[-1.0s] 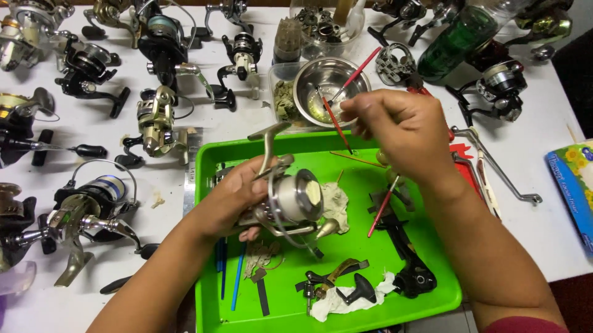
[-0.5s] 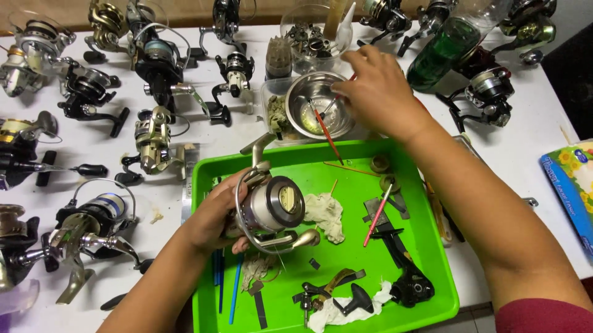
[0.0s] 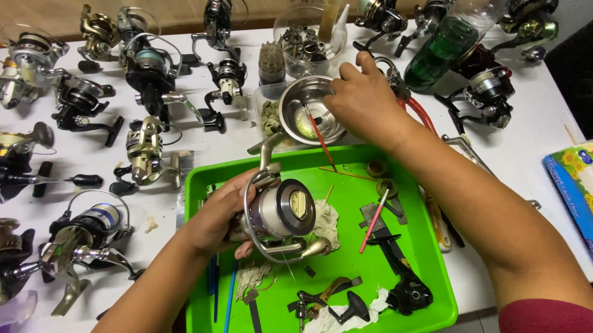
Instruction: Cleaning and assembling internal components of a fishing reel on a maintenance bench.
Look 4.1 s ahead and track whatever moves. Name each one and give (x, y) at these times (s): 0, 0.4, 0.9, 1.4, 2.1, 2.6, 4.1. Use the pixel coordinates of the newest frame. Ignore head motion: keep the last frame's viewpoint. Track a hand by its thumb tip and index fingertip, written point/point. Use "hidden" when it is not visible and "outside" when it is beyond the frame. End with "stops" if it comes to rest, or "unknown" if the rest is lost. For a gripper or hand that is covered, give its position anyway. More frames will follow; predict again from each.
silver spinning fishing reel: (278, 211) (276, 212) (277, 212) (279, 209) (274, 205) (271, 207) (289, 236)
red-handled brush with black bristles: (329, 110) (331, 110) (326, 105) (324, 123) (331, 115) (335, 110) (325, 117)
crumpled off-white rag: (325, 224) (325, 224) (325, 224) (325, 224) (325, 224) (325, 224) (298, 179)
left hand: (249, 194)/(282, 178) (249, 197)/(282, 186) (252, 196)/(282, 181) (254, 196)/(284, 175) (250, 186)/(280, 174) (246, 187)/(279, 180) (265, 214)/(298, 206)
right hand: (342, 106)/(342, 108) (348, 100)/(342, 105) (344, 97)/(339, 101) (327, 129)/(330, 124) (320, 142)/(320, 150) (345, 111)/(346, 115) (298, 167)/(289, 154)

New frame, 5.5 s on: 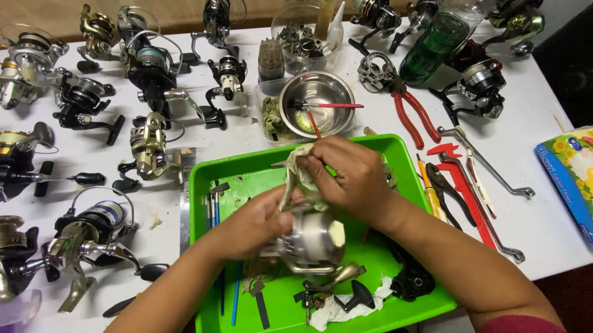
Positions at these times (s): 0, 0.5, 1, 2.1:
silver spinning fishing reel: (308, 236) (301, 231) (285, 210) (281, 229)
crumpled off-white rag: (304, 172) (301, 166) (319, 163) (300, 173)
left hand: (292, 211)/(309, 204) (276, 200)/(305, 199) (261, 184)/(297, 181) (264, 200)/(296, 194)
right hand: (303, 153)/(309, 166) (304, 153)/(298, 156) (326, 141)/(319, 134) (307, 164)/(302, 157)

